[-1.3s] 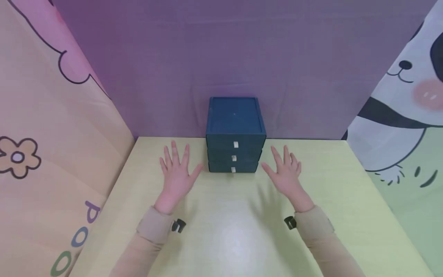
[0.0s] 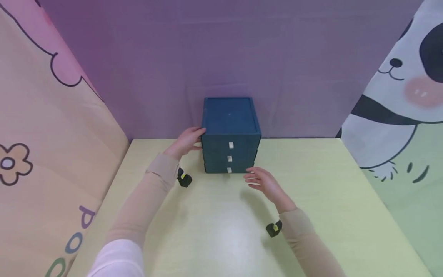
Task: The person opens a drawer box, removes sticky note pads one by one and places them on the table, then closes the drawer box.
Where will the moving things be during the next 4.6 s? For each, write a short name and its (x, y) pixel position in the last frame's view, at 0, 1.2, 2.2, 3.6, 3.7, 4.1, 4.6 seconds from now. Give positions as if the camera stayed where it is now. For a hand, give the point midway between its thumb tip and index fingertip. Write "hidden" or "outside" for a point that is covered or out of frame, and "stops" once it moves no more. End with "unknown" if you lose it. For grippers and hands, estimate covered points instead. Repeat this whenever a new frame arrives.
right hand: (250, 170) (231, 145) (231, 144) (230, 146) stops

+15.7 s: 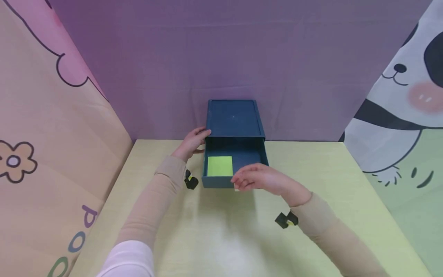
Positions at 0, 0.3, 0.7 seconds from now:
right hand: (236, 179) (235, 152) unknown

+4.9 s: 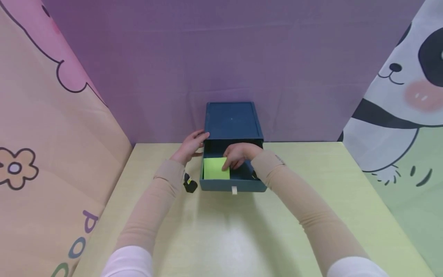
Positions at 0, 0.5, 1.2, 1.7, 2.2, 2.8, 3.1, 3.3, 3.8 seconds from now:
lime green sticky note pad: (217, 168) (217, 168) (219, 158) (222, 151) (235, 147) (250, 149) (259, 150) (264, 150) hidden
right hand: (225, 167) (224, 162) (226, 149) (231, 141) (245, 138) (260, 141) (267, 142) (272, 144) unknown

